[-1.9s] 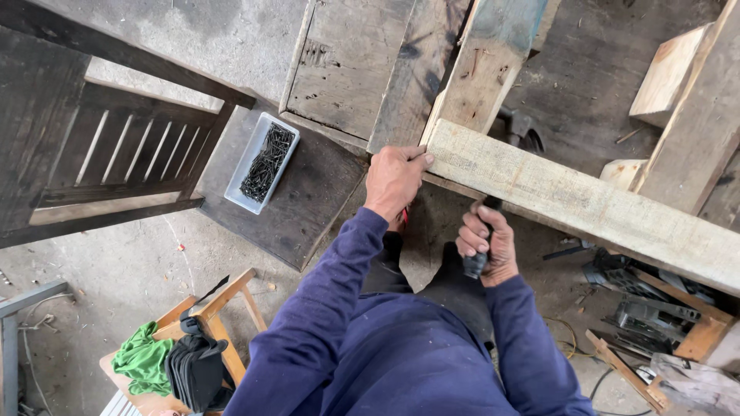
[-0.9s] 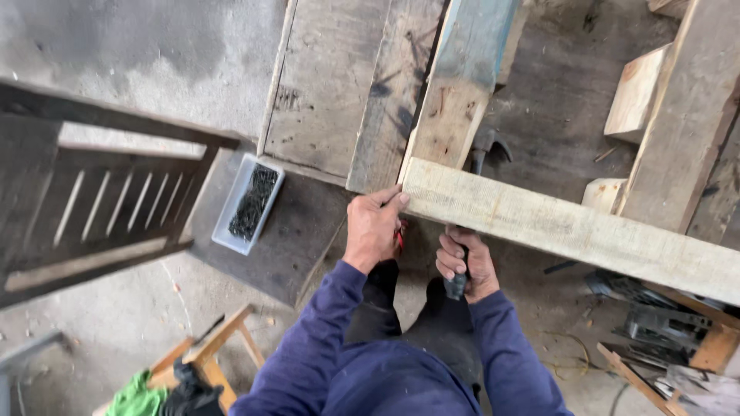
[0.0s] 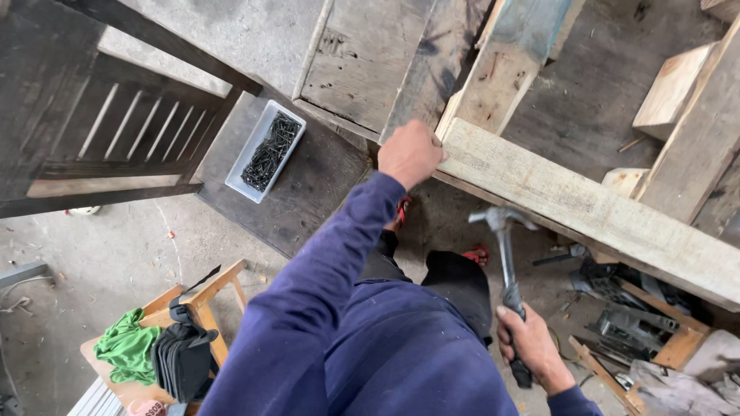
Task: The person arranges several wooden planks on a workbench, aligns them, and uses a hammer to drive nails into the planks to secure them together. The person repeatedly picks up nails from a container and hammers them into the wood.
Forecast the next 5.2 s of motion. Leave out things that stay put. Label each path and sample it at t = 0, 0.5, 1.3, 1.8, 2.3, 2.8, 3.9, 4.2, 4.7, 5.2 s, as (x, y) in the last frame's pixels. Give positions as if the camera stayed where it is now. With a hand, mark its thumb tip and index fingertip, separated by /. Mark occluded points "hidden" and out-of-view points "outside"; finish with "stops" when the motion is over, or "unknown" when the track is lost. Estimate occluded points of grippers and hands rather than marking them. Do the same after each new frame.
claw hammer with black grip: (510, 283) (526, 239) (534, 224) (560, 181) (576, 139) (522, 130) (576, 169) (541, 213) (522, 223) (514, 227)
pale rough-sawn plank: (595, 213) (598, 217) (585, 207) (570, 218) (581, 208) (574, 205) (588, 221) (615, 222) stops
left hand: (445, 154)/(438, 149) (446, 162)/(440, 154) (449, 153)/(442, 149) (445, 161)/(430, 161) (479, 166)/(456, 159) (477, 167)/(455, 164) (475, 173)/(461, 167) (469, 181)/(462, 177) (432, 186)/(439, 172) (471, 132)/(464, 126)
right hand: (498, 310)/(505, 321) (584, 270)/(577, 234) (599, 247)/(587, 211) (583, 213)/(587, 225) (605, 162)/(620, 171) (540, 136)/(576, 144) (596, 198)/(592, 212) (564, 252)/(575, 252) (517, 264)/(519, 269) (510, 263)/(507, 268)

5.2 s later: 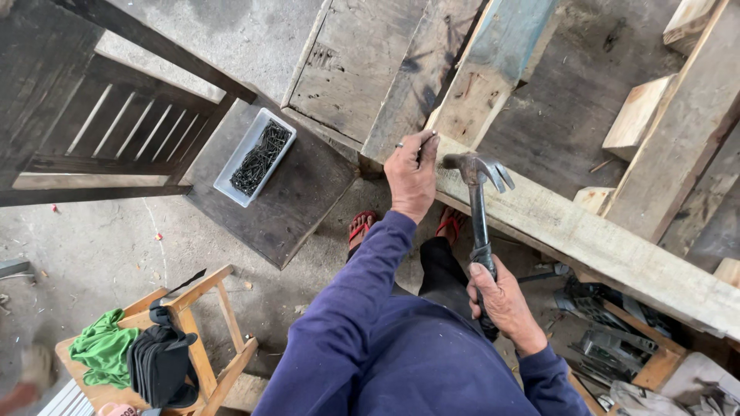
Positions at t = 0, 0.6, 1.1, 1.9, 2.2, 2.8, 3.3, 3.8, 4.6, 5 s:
claw hammer with black grip: (480, 231) (502, 219) (506, 206) (488, 219) (541, 209) (681, 265) (706, 247) (663, 220) (513, 213) (705, 315)
left hand: (439, 139)/(433, 132) (434, 144)/(432, 137) (435, 146)/(431, 140) (396, 106)/(405, 117) (392, 115)/(396, 123) (382, 115)/(393, 126) (375, 111)/(382, 120) (371, 110)/(374, 115) (432, 108)/(445, 108) (663, 173)/(635, 183)
right hand: (474, 265)/(472, 271) (493, 264)/(492, 261) (489, 251)/(491, 253) (487, 254)/(491, 263) (528, 252)/(514, 244) (617, 298)/(607, 253) (734, 258)/(678, 233) (656, 233)/(618, 199) (492, 261)/(486, 270) (662, 327)/(648, 333)

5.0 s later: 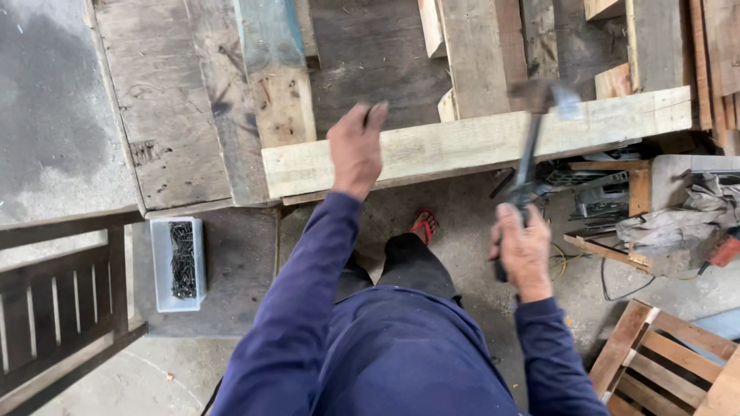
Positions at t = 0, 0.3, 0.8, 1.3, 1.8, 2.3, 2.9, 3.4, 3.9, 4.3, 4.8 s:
claw hammer with black grip: (525, 171) (599, 177) (584, 155) (579, 141) (583, 145) (595, 151) (585, 185) (646, 134) (647, 114) (483, 6) outside
pale rough-sawn plank: (480, 141) (480, 141) (480, 141) (480, 141) (480, 141) (480, 141) (480, 141) (460, 141) (482, 156) (480, 154) (521, 117)
grey-brown plank with blocks: (474, 40) (474, 40) (474, 40) (416, 20) (448, 24) (472, 29) (472, 29) (472, 29) (472, 29) outside outside
left hand: (383, 105)/(381, 124) (430, 76)/(410, 94) (418, 76)/(396, 98) (442, 53)/(420, 80) (464, 59)/(445, 80) (472, 70)/(468, 86) (486, 154)/(469, 159) (478, 148)/(471, 161) (484, 160)/(474, 161) (475, 163)/(469, 165) (500, 158)/(487, 163)
right hand: (503, 207)/(504, 216) (582, 199)/(577, 212) (581, 182)/(577, 198) (573, 162)/(569, 179) (572, 173)/(568, 187) (582, 176)/(583, 182) (573, 216)/(574, 219) (628, 166)/(625, 171) (627, 143)/(630, 152) (508, 36)/(526, 33) (535, 7)/(526, 38)

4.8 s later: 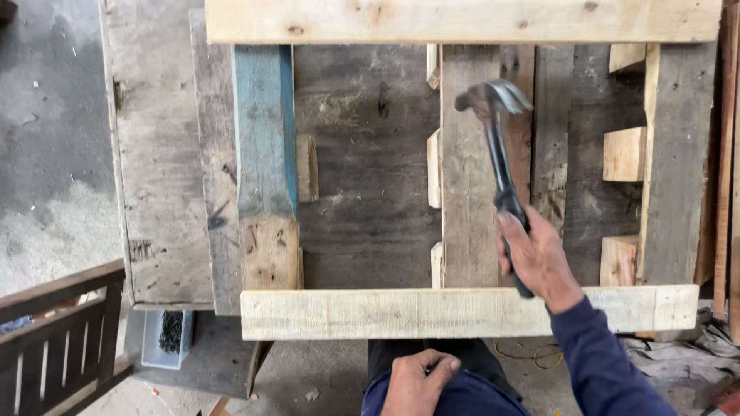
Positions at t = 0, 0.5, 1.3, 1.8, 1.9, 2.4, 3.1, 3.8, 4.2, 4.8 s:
claw hammer with black grip: (502, 179) (524, 144) (515, 339) (496, 329) (498, 325) (495, 328) (499, 337) (501, 346) (517, 359) outside
handful of dark nails: (430, 369) (423, 333) (412, 281) (434, 316) (438, 314) (464, 311) (458, 284) (450, 275) (446, 269) (428, 257)
grey-brown plank with blocks: (469, 168) (467, 161) (451, 198) stops
left hand: (455, 355)/(447, 344) (456, 229)/(435, 210) (397, 263)/(417, 249) (428, 298)/(432, 283) (430, 293)/(439, 282) (473, 292)/(471, 289) (485, 289)/(482, 280) (483, 293)/(484, 285) (462, 268)/(466, 256) (447, 251)/(442, 250)
right hand: (498, 211)/(494, 222) (557, 149)/(521, 178) (526, 398)/(523, 396) (511, 388)/(504, 387) (512, 385)/(502, 385) (494, 382)/(491, 382) (492, 392)/(495, 387) (504, 406)/(502, 409) (514, 411)/(509, 413) outside

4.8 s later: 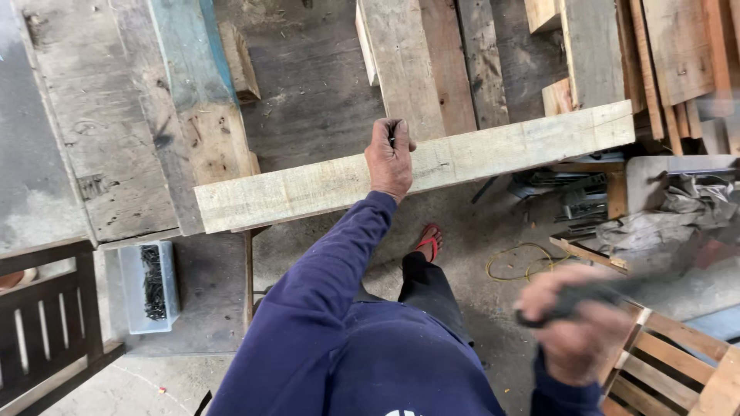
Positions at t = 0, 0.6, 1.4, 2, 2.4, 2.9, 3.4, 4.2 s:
claw hammer with black grip: (613, 289) (686, 338) (484, 228) (487, 170) (493, 43) (482, 14) stops
wide stained brown board: (676, 46) (676, 46) (676, 46) (676, 46) (676, 46) (676, 46) outside outside
left hand: (408, 122)/(405, 126) (405, 122)/(405, 130) (409, 120)/(407, 106) (383, 120)/(388, 126) (427, 86)/(434, 92) outside outside outside
right hand: (593, 300)/(562, 278) (635, 341)/(607, 304) (481, 256)/(476, 268) (507, 208)/(508, 213) (528, 73)/(528, 54) outside outside outside

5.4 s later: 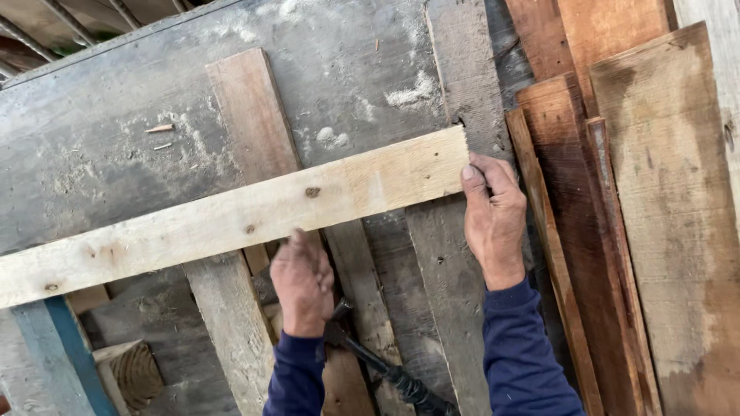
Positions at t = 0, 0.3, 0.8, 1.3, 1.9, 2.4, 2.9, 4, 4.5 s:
claw hammer with black grip: (382, 365) (382, 365) (382, 365) (387, 376) (453, 368) (525, 337) (499, 259) (513, 264) outside
handful of dark nails: hidden hidden hidden (366, 293) (374, 348) (373, 277) (374, 134) (397, 150) (364, 137)
pale plank with knots: (225, 221) (229, 212) (233, 207) (206, 220) stops
left hand: (292, 226)/(302, 252) (286, 216)/(300, 238) (291, 222)/(307, 239) (356, 275)/(370, 251) (366, 326)/(367, 322) (370, 251)/(376, 253) (404, 132)/(401, 125) (409, 143)/(415, 129) (369, 114)/(370, 95)
right hand: (464, 169)/(465, 157) (469, 167)/(469, 155) (471, 170)/(471, 157) (391, 397)/(399, 360) (439, 395)/(444, 367) (502, 392)/(497, 376) (484, 319)/(477, 311) (485, 313)/(487, 298) (706, 411)/(620, 370)

